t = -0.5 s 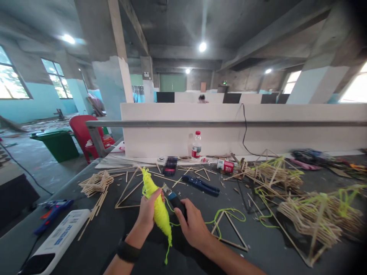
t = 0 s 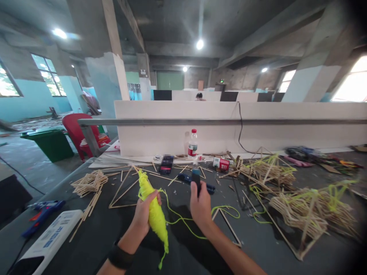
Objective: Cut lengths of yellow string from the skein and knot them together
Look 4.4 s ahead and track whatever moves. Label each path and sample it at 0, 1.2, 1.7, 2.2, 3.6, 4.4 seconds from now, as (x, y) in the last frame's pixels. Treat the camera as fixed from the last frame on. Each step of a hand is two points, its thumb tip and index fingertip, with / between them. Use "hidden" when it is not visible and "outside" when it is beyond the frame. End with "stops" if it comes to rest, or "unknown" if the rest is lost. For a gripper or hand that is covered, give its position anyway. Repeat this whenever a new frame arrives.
yellow string skein: (154, 208) (141, 205) (204, 172) (205, 161) stops
black and blue utility knife: (196, 182) (198, 195) stops
cut length of yellow string: (192, 224) (192, 224) (198, 224) (180, 220) (197, 176) (174, 139)
left hand: (158, 190)/(158, 198) (143, 175)/(152, 178) (172, 224)/(175, 217) (170, 218)/(171, 222) (177, 156)/(177, 163) (143, 137)/(145, 141)
right hand: (194, 188)/(192, 189) (165, 233)/(165, 186) (214, 185)/(207, 168) (189, 220)/(187, 224) (198, 150)/(210, 135) (197, 136)/(201, 146)

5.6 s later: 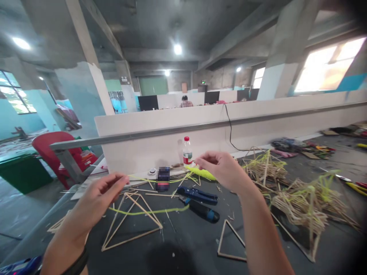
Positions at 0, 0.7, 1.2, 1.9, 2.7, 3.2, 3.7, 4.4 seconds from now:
cut length of yellow string: (155, 199) (171, 214) (167, 221) (165, 206) (159, 205) (158, 199) (171, 195) (172, 210)
left hand: (129, 182)/(128, 183) (166, 190)/(169, 195) (147, 194)/(158, 190) (162, 182)/(169, 182) (161, 176)/(165, 183) (154, 178)/(160, 178) (140, 174)/(140, 176) (166, 183)/(167, 169)
right hand: (197, 161)/(200, 168) (169, 187)/(165, 186) (181, 170)/(171, 173) (165, 185)/(164, 181) (162, 174)/(154, 177) (153, 187)/(155, 175) (169, 164)/(173, 177) (167, 176)/(178, 188)

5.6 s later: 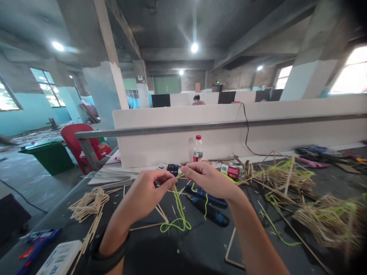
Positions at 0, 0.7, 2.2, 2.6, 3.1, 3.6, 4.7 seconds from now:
cut length of yellow string: (180, 209) (184, 207) (188, 216) (192, 209) (206, 204) (214, 205) (258, 196)
left hand: (178, 179)/(176, 187) (176, 180)/(178, 167) (190, 178)/(193, 171) (188, 174)/(186, 180) (179, 165)/(181, 174) (192, 175)/(194, 169) (188, 175)/(196, 168)
right hand: (182, 169)/(196, 180) (180, 173)/(192, 185) (183, 171)/(189, 184) (191, 162)/(198, 177) (192, 163)/(195, 177) (190, 168)/(198, 182) (190, 160)/(203, 181)

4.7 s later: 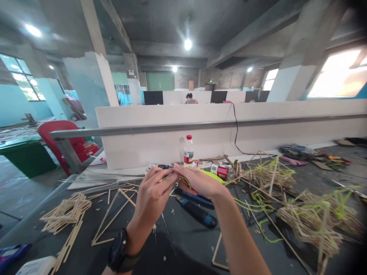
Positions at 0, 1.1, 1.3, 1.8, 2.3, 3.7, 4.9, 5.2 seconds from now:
cut length of yellow string: (244, 204) (193, 214) (192, 211) (188, 213) (186, 217) (182, 220) (175, 218) (171, 222)
left hand: (174, 181)/(182, 174) (172, 179)/(176, 184) (171, 176)/(174, 182) (167, 171)/(169, 177) (168, 170)/(170, 175) (157, 166)/(159, 164) (161, 172)/(164, 170) (165, 182)/(169, 185)
right hand: (175, 165)/(189, 188) (181, 168)/(175, 163) (171, 174)/(168, 173) (169, 185)/(169, 199) (169, 172)/(167, 173) (166, 174)/(175, 186) (165, 172)/(163, 169) (166, 177)/(162, 179)

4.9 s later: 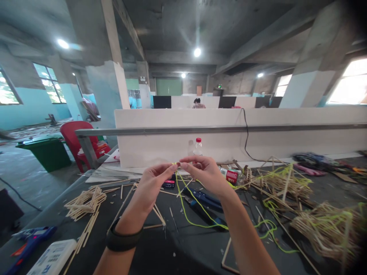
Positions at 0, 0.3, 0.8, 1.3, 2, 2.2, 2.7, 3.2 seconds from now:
cut length of yellow string: (190, 208) (188, 210) (186, 212) (187, 212) (194, 231) (197, 229) (200, 226) (197, 200)
left hand: (178, 166)/(179, 165) (182, 175)/(186, 179) (184, 176)/(187, 180) (184, 179)/(187, 184) (194, 195)/(196, 201) (194, 191)/(199, 197) (193, 185)/(198, 192) (184, 177)/(189, 189)
right hand: (182, 166)/(179, 165) (183, 171)/(178, 173) (184, 170)/(182, 175) (186, 174)/(179, 175) (190, 189)/(188, 191) (191, 185)/(187, 188) (188, 176)/(189, 182) (202, 154)/(201, 159)

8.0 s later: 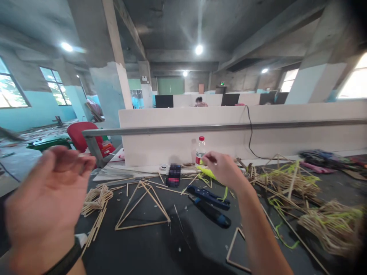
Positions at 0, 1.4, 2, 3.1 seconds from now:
cut length of yellow string: (161, 168) (201, 190) (174, 174) (111, 159)
left hand: (63, 159)/(82, 148) (181, 166)/(188, 176) (158, 166)/(161, 176) (65, 157)/(70, 144)
right hand: (205, 161)/(204, 165) (190, 157)/(187, 163) (210, 152)/(207, 155) (212, 175)/(214, 173)

